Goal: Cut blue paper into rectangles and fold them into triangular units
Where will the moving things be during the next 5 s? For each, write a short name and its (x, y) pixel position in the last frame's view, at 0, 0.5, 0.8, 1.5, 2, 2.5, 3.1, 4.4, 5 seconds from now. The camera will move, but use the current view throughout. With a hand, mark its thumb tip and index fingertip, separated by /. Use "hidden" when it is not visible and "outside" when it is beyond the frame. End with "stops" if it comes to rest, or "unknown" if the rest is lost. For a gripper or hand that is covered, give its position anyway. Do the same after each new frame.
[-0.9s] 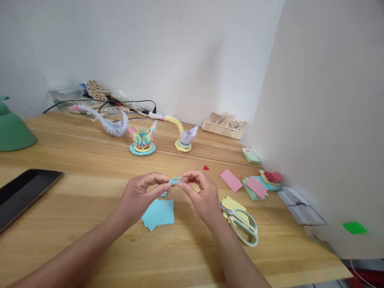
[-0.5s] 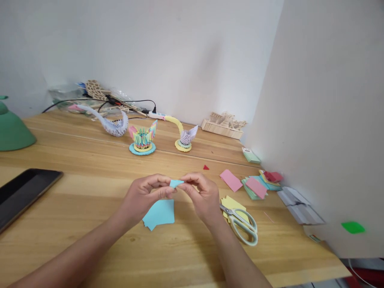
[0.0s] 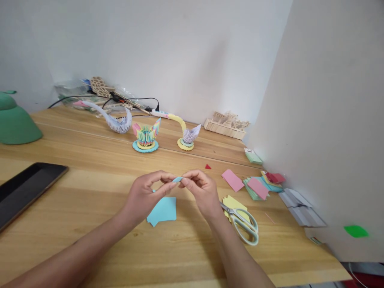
blue paper piece: (178, 180) (176, 181) (178, 183) (178, 188) (177, 183) (179, 182) (177, 182) (179, 177) (182, 173)
blue triangular paper unit: (166, 192) (166, 192) (166, 192) (166, 192) (166, 192) (166, 192) (166, 192) (166, 192) (169, 185)
left hand: (175, 184)/(176, 181) (175, 182)/(176, 180) (175, 183)/(176, 185) (174, 187)/(179, 189) (171, 181)/(173, 183) (173, 183)/(173, 187) (172, 182)/(173, 187) (164, 179)/(168, 177) (166, 186)/(164, 187)
right hand: (183, 179)/(183, 178) (181, 182)/(183, 180) (180, 183)/(181, 181) (182, 185)/(179, 187) (181, 182)/(180, 183) (182, 181)/(183, 182) (181, 183)/(180, 184) (183, 180)/(185, 181) (187, 176)/(188, 177)

